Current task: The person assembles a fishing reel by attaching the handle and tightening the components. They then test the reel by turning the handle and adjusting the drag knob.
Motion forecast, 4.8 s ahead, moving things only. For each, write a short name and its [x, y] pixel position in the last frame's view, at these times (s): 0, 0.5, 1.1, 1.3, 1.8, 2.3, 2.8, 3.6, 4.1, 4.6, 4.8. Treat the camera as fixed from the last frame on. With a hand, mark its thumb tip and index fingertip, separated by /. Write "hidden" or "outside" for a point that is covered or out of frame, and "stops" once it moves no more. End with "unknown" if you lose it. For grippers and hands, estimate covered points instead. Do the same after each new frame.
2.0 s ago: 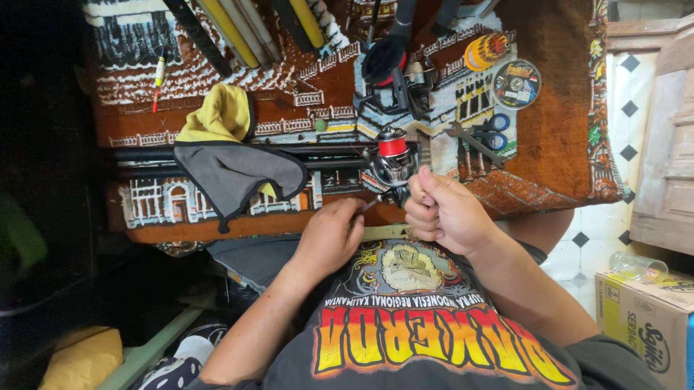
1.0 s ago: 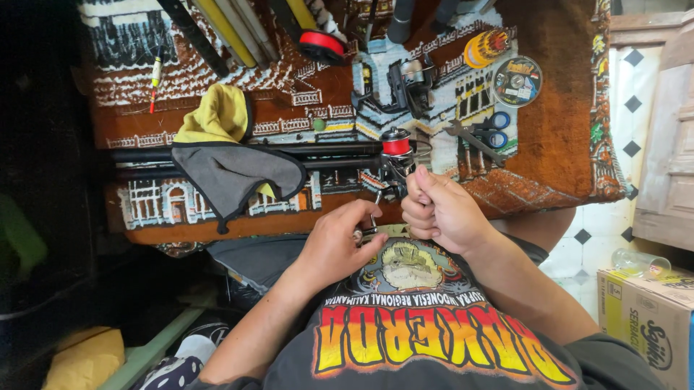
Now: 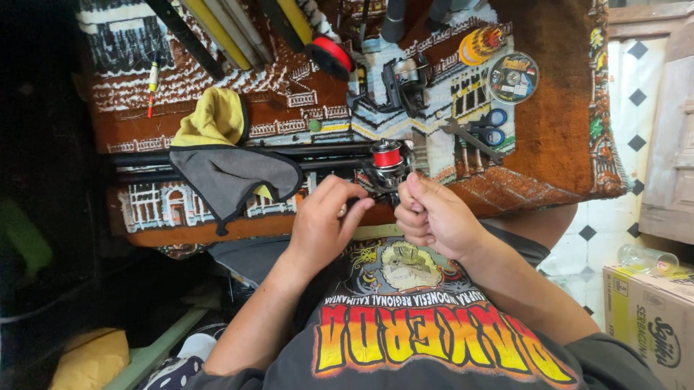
silver spinning reel with red line: [387, 175] [385, 177] [390, 174] [396, 170] [395, 170] [391, 167] [396, 163] [364, 185] [338, 192] [326, 198] [312, 186]
black plastic spool of red line: [331, 57] [343, 67] [344, 43] [356, 76] [358, 87] [362, 100] [365, 118] [349, 123] stops
left hand: [371, 201]/[367, 195] [351, 179]/[347, 175] [350, 199]/[351, 188] [360, 216]/[361, 205] [376, 230]/[365, 225] [386, 229]/[363, 234] [384, 218]/[365, 211] [310, 236]/[352, 175] [336, 194]/[329, 178] [321, 189]/[319, 178] [303, 180]/[300, 175]
right hand: [412, 172]/[420, 209] [413, 176]/[421, 212] [422, 170]/[431, 207] [427, 161]/[437, 199] [435, 152]/[442, 190] [426, 154]/[432, 192] [421, 155]/[426, 192] [414, 169]/[417, 208] [365, 230]/[350, 215] [364, 216]/[339, 163] [350, 190]/[354, 187]

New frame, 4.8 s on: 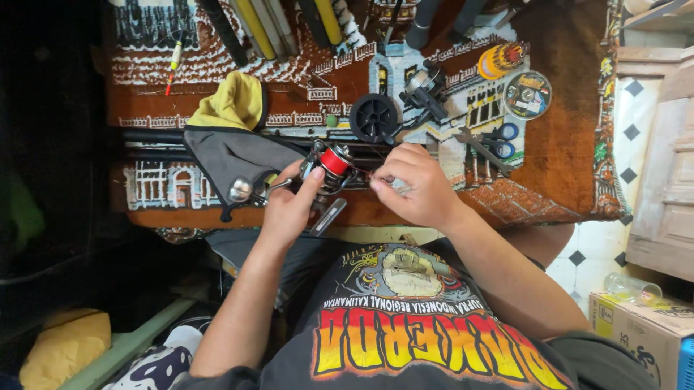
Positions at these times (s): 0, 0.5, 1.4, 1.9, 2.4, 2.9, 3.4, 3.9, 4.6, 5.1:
silver spinning reel with red line: [326, 178] [352, 203] [365, 217] [359, 215] [369, 215] [370, 200] [342, 189] [340, 175] [353, 197] [346, 179]
left hand: [319, 171]/[315, 165] [356, 207]/[353, 184] [367, 219]/[363, 199] [355, 210]/[355, 196] [365, 226]/[348, 198] [360, 213]/[356, 202] [314, 199]/[328, 209] [314, 197]/[324, 187] [323, 207]/[339, 208] [324, 193]/[335, 204]
right hand: [369, 183]/[371, 180] [399, 128]/[393, 129] [404, 224]/[362, 179] [396, 230]/[378, 171] [370, 248]/[378, 169] [367, 230]/[385, 156] [382, 223]/[370, 169] [373, 201]/[375, 190] [394, 186]/[385, 166] [383, 192]/[387, 189]

